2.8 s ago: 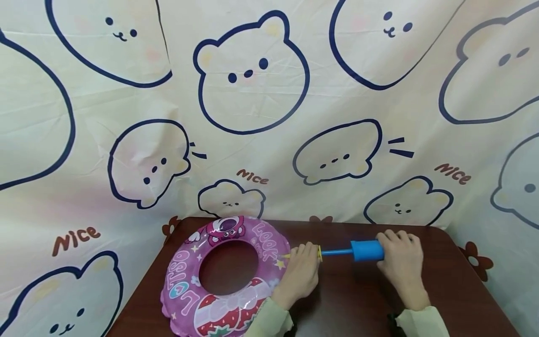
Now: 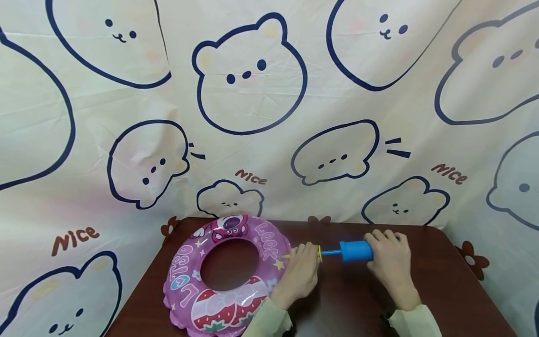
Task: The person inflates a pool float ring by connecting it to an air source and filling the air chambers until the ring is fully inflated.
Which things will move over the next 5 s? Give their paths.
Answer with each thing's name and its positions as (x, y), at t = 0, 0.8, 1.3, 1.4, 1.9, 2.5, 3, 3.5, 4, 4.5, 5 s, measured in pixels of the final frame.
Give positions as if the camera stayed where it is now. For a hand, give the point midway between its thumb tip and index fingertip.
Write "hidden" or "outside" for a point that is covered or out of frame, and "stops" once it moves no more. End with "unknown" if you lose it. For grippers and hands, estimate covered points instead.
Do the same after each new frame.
blue hand air pump: (354, 251) (344, 255) (346, 255) (353, 253) (362, 250) (336, 255) (367, 250) (344, 255) (346, 255) (373, 252) (343, 256)
right hand: (364, 250) (349, 252) (354, 252) (363, 250) (371, 248) (345, 253) (378, 247) (352, 253) (357, 253) (383, 249) (349, 253)

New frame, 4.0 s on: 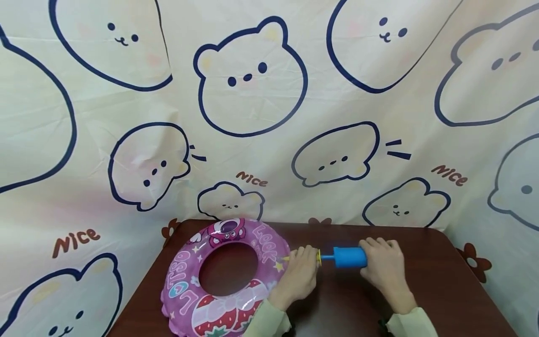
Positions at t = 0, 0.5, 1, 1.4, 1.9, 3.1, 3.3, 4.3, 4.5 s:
blue hand air pump: (348, 257) (374, 253) (344, 258) (342, 257) (376, 251) (352, 254) (365, 251) (342, 257) (339, 259)
right hand: (358, 255) (385, 250) (351, 255) (350, 255) (386, 249) (360, 251) (377, 249) (348, 257) (346, 257)

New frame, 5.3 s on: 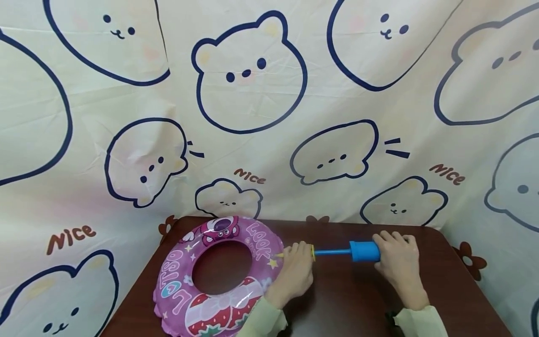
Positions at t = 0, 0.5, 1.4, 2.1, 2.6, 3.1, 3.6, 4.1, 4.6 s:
blue hand air pump: (361, 252) (339, 256) (363, 251) (335, 256) (341, 254) (339, 254) (358, 250) (337, 255) (337, 254)
right hand: (370, 249) (344, 254) (374, 247) (342, 254) (349, 253) (345, 251) (367, 247) (342, 253) (347, 254)

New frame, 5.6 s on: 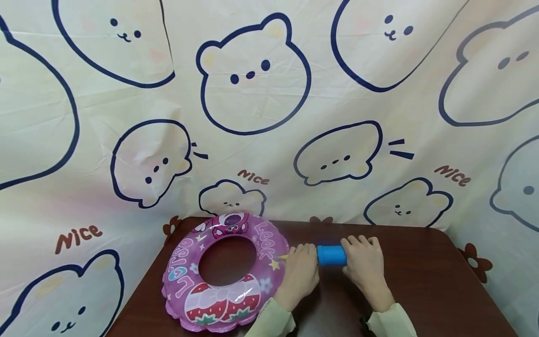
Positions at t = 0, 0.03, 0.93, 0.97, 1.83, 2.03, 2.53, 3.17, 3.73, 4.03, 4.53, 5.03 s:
blue hand air pump: (332, 256) (332, 256) (352, 252) (350, 252) (349, 251) (363, 250) (347, 252) (338, 254) (359, 252) (342, 254) (334, 255) (365, 249)
right hand: (339, 251) (340, 251) (360, 249) (358, 249) (360, 250) (375, 248) (355, 249) (345, 253) (369, 249) (351, 251) (343, 252) (377, 248)

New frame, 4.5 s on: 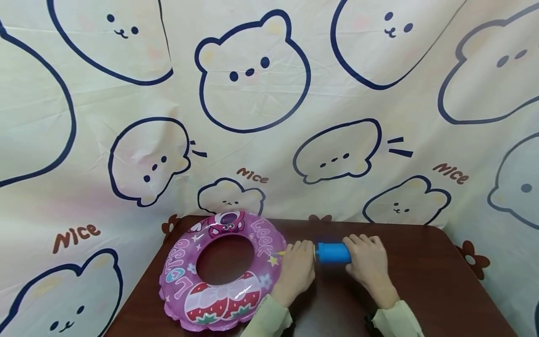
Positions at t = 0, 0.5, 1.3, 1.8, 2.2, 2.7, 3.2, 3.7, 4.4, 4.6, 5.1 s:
blue hand air pump: (334, 253) (364, 247) (339, 253) (333, 254) (356, 251) (350, 250) (331, 256) (355, 250) (342, 251) (335, 253) (347, 251)
right hand: (342, 250) (376, 246) (346, 250) (341, 253) (368, 251) (358, 248) (339, 253) (366, 248) (350, 248) (342, 250) (357, 249)

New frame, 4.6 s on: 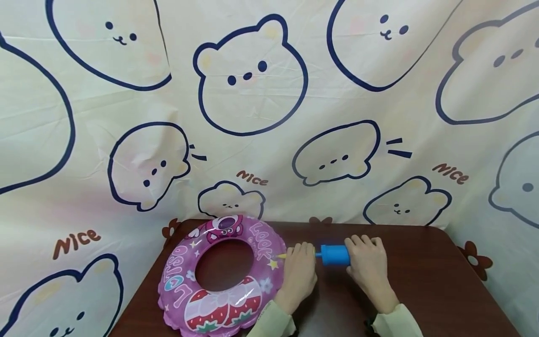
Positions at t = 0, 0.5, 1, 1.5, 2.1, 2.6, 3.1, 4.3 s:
blue hand air pump: (335, 255) (348, 253) (366, 251) (338, 255) (346, 253) (367, 249) (343, 254) (362, 251)
right hand: (342, 252) (358, 251) (376, 248) (346, 252) (355, 252) (377, 247) (351, 251) (373, 250)

